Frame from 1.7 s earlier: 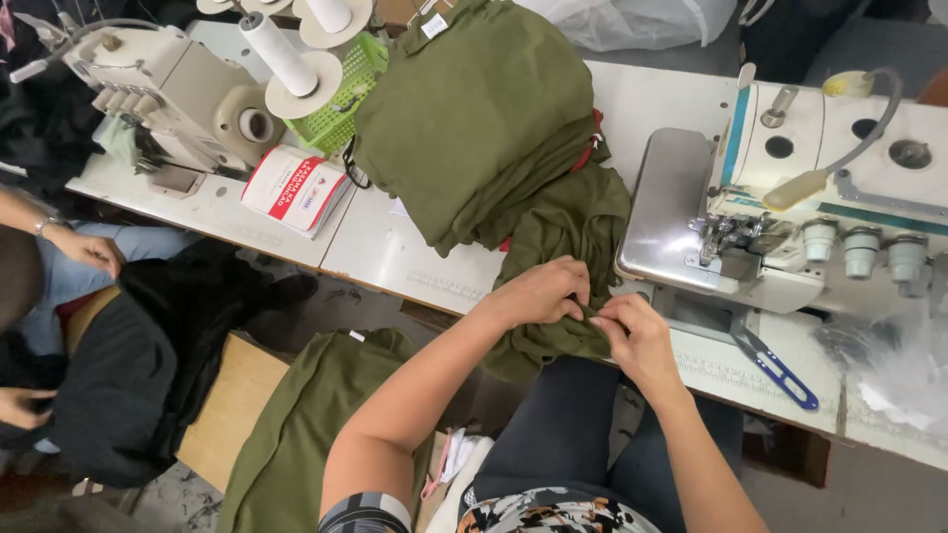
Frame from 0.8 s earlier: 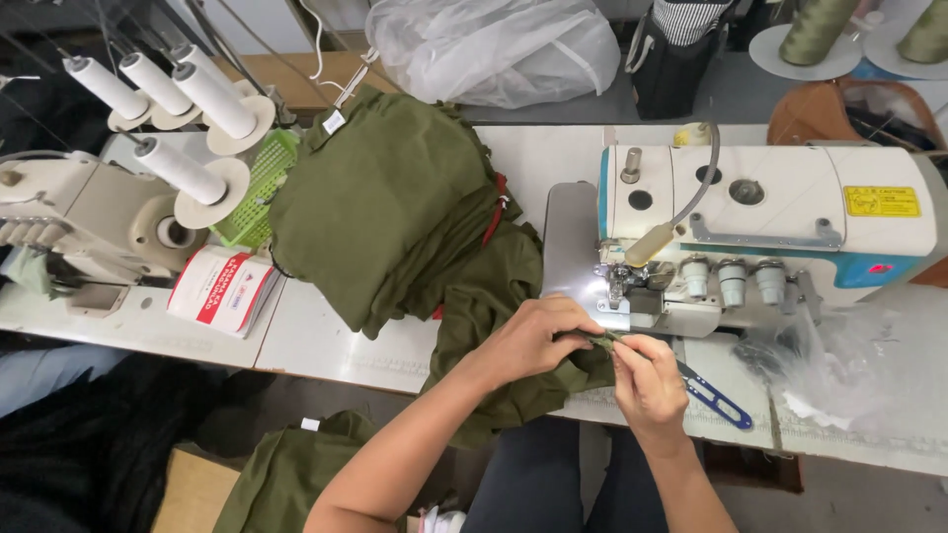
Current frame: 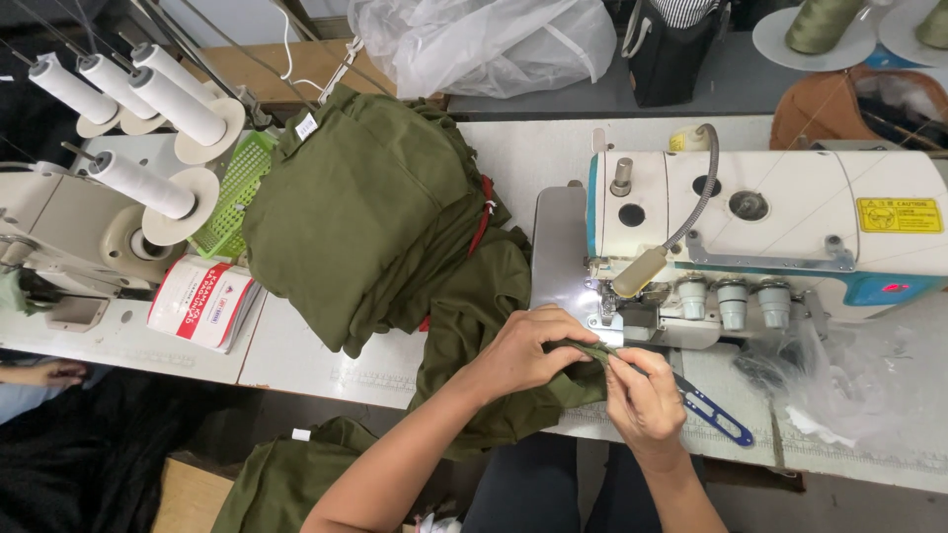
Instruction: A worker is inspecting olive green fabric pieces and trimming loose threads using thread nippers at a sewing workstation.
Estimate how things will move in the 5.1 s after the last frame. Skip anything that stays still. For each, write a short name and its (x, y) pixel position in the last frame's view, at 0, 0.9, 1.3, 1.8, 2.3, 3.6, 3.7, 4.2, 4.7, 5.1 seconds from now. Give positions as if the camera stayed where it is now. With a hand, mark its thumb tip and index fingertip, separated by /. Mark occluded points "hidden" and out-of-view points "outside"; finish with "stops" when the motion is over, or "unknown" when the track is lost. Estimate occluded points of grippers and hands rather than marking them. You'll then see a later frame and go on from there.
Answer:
olive green shirt: (474, 333) (467, 341) (464, 357) (459, 360) (488, 339) (496, 329) (490, 330) (459, 351) (459, 372) (450, 362)
left hand: (585, 353)/(596, 341) (580, 368)/(584, 367) (559, 392)/(569, 386) (491, 380)/(501, 379) (598, 285)/(588, 264) (590, 268)/(588, 250) (590, 271)/(589, 247) (527, 339)/(539, 346) (523, 359)/(526, 352) (552, 339)/(537, 320)
right hand: (607, 362)/(613, 359) (595, 376)/(601, 391) (592, 399)/(601, 399) (553, 416)/(555, 416) (614, 341)/(624, 352) (616, 340)/(620, 347) (613, 343)/(618, 349) (593, 375)/(581, 365) (610, 423)/(608, 390) (570, 369)/(571, 338)

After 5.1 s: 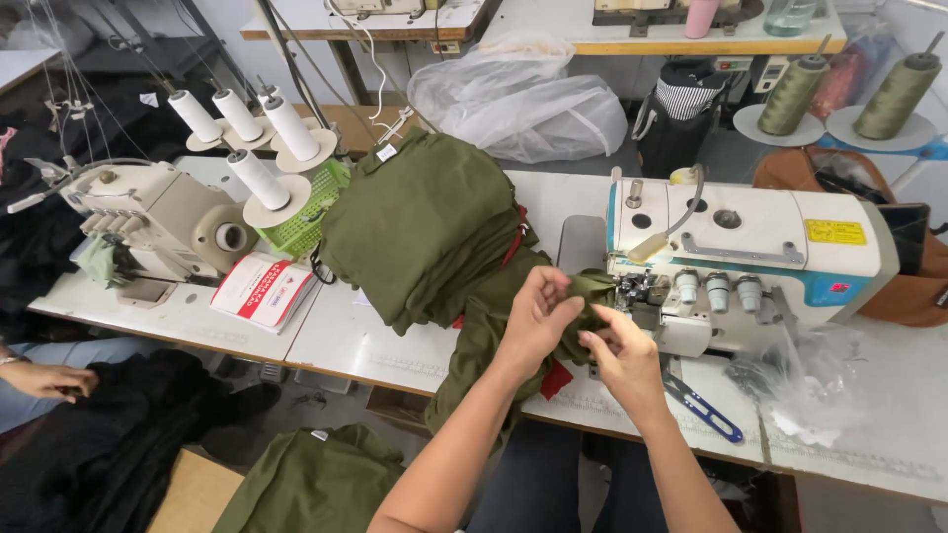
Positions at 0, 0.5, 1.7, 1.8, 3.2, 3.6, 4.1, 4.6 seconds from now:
olive green shirt: (493, 318) (505, 328) (530, 345) (534, 345) (499, 387) (506, 331) (506, 401) (498, 383)
left hand: (577, 301)/(566, 286) (588, 328)/(586, 318) (564, 265)/(570, 251) (572, 271)/(576, 256) (578, 376)/(571, 352) (591, 414)/(581, 391) (580, 376)/(566, 357) (582, 333)/(572, 331)
right hand: (588, 333)/(590, 308) (609, 359)/(610, 333) (610, 323)/(594, 316) (610, 331)/(596, 323) (603, 338)/(596, 336) (605, 388)/(600, 396) (595, 374)/(597, 382) (614, 341)/(616, 341)

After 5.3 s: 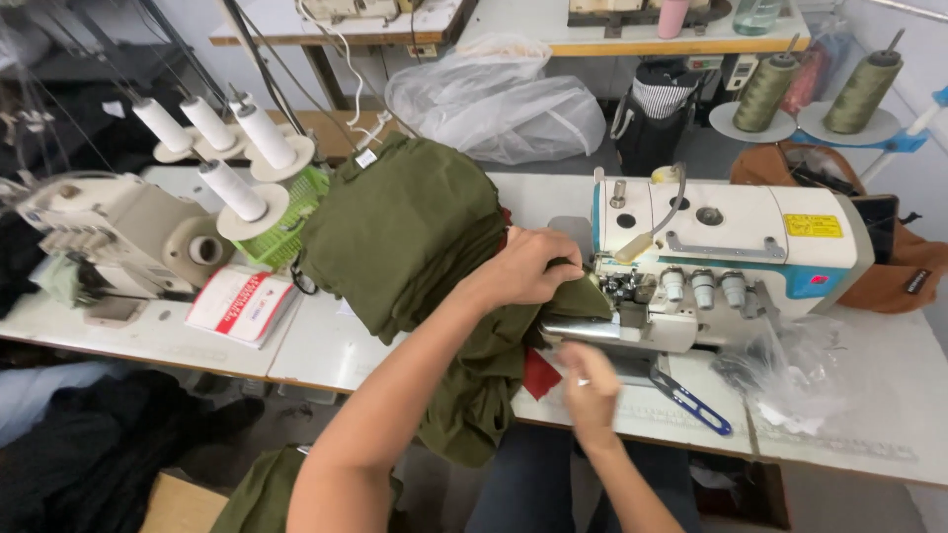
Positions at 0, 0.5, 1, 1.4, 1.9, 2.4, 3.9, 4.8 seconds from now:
olive green shirt: (489, 355) (504, 325) (505, 361) (507, 305) (501, 345) (505, 333) (494, 318) (495, 338)
left hand: (582, 269)/(568, 277) (573, 349)/(566, 364) (578, 328)/(562, 313) (587, 334)/(579, 344) (525, 287)/(551, 286) (584, 276)/(554, 284) (593, 355)/(579, 339) (599, 378)/(594, 378)
right hand: (567, 351)/(564, 346) (583, 395)/(576, 388) (588, 366)/(578, 364) (588, 361)/(579, 360) (592, 347)/(583, 346) (600, 331)/(586, 326) (595, 347)/(588, 352) (612, 364)/(596, 356)

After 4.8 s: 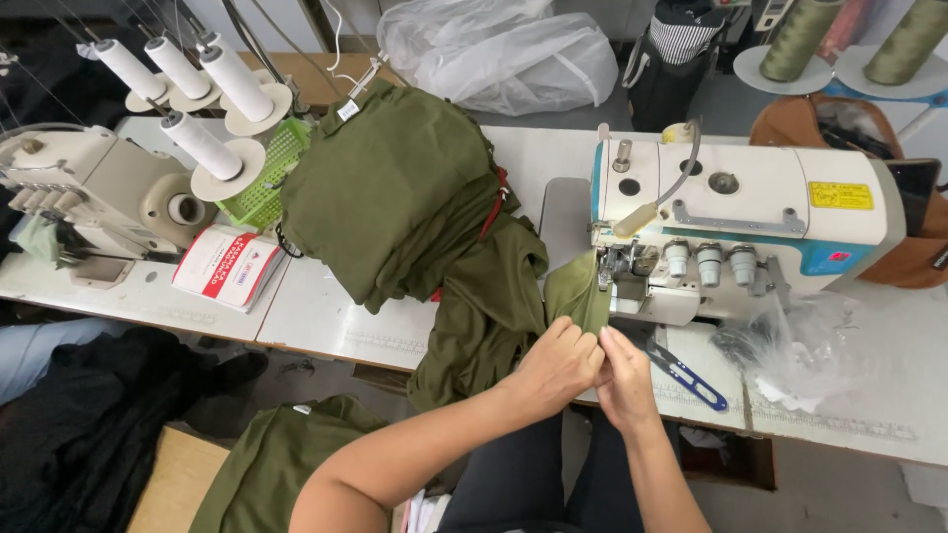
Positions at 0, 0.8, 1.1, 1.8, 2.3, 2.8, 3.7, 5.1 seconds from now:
olive green shirt: (489, 311) (493, 313) (493, 313) (480, 311) (463, 321) (466, 355) (430, 382) (476, 289)
blue thread nippers: (689, 379) (689, 379) (689, 379) (675, 340) (684, 358) (691, 374) stops
left hand: (595, 358)/(589, 357) (603, 318)/(603, 308) (594, 306)/(598, 319) (558, 276)/(567, 288) (524, 309)/(530, 310) (431, 312)/(432, 317) (341, 184)/(337, 150) (527, 352)/(521, 356)
right hand: (610, 340)/(594, 330) (622, 339)/(596, 331) (636, 360)/(626, 349) (679, 357)/(681, 341) (607, 310)/(608, 294) (568, 378)/(577, 344) (520, 209)/(539, 231) (619, 370)/(594, 357)

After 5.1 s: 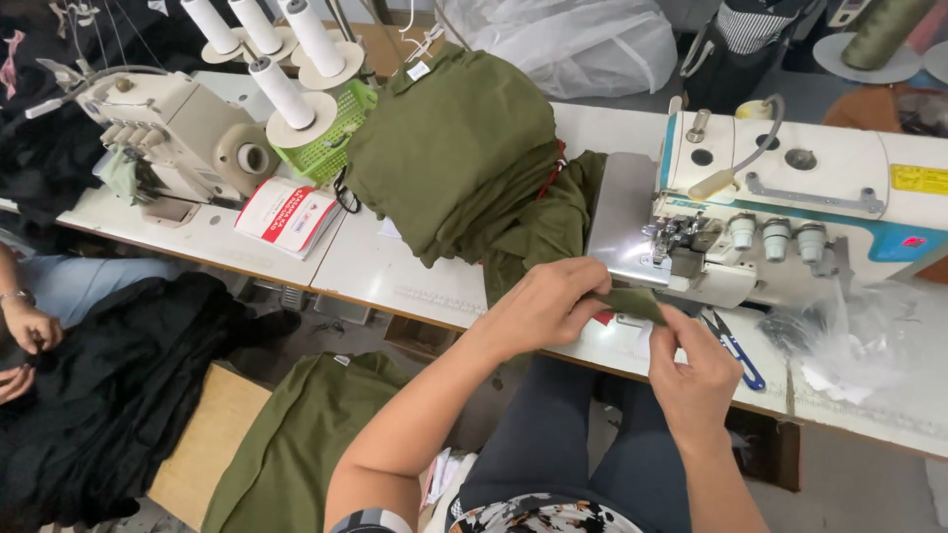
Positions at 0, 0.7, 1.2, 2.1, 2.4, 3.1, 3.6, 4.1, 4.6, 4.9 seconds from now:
olive green shirt: (545, 237) (550, 257) (553, 258) (550, 302) (555, 297) (556, 302) (559, 313) (545, 283) stops
olive green fabric strip: hidden hidden hidden hidden hidden hidden outside outside (705, 439) (654, 374)
left hand: (590, 299)/(586, 300) (584, 337)/(591, 331) (526, 254)/(525, 265) (568, 222)/(566, 214) (574, 233)/(563, 229) (529, 261)/(527, 260) (556, 294)/(555, 297) (653, 368)/(657, 367) (700, 460)/(715, 410) (639, 382)/(650, 347)
right hand: (677, 325)/(654, 311) (604, 345)/(596, 347) (658, 313)/(645, 302) (534, 325)/(549, 310) (525, 316)/(536, 316) (627, 316)/(632, 323) outside outside (734, 444)/(716, 428) (684, 382)/(667, 367)

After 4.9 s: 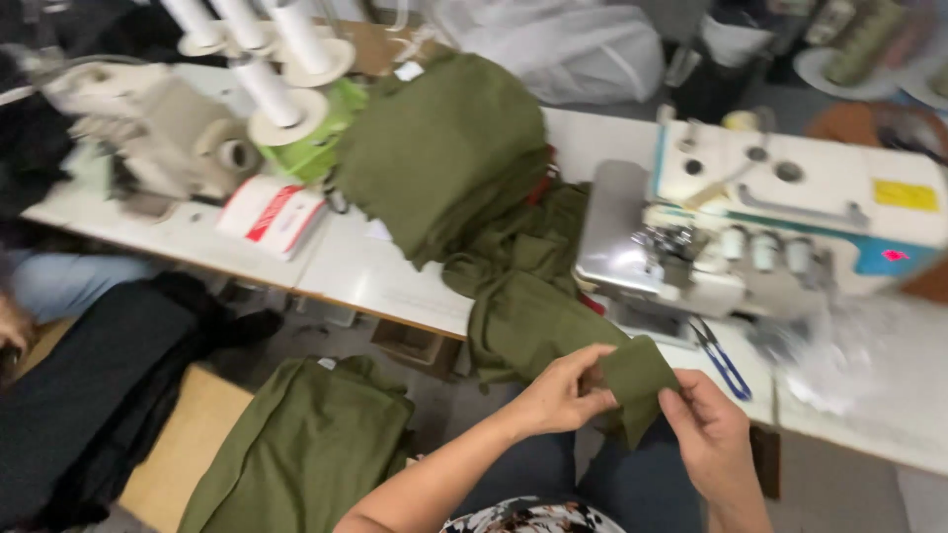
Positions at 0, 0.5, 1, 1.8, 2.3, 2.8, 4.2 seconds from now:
olive green fabric strip: (637, 385) (624, 324) (631, 369) (595, 376) (620, 370) (587, 341) (629, 362)
left hand: (623, 393)/(634, 358) (493, 314)/(524, 276) (523, 357)/(533, 329) (549, 385)/(549, 350) (567, 406)/(560, 402) (574, 339)/(579, 333) (615, 342)/(627, 338)
right hand: (667, 394)/(650, 378) (689, 337)/(677, 333) (692, 375)/(680, 368) (628, 355)/(624, 353) (668, 327)/(658, 325) (599, 355)/(597, 336) (655, 340)/(649, 347)

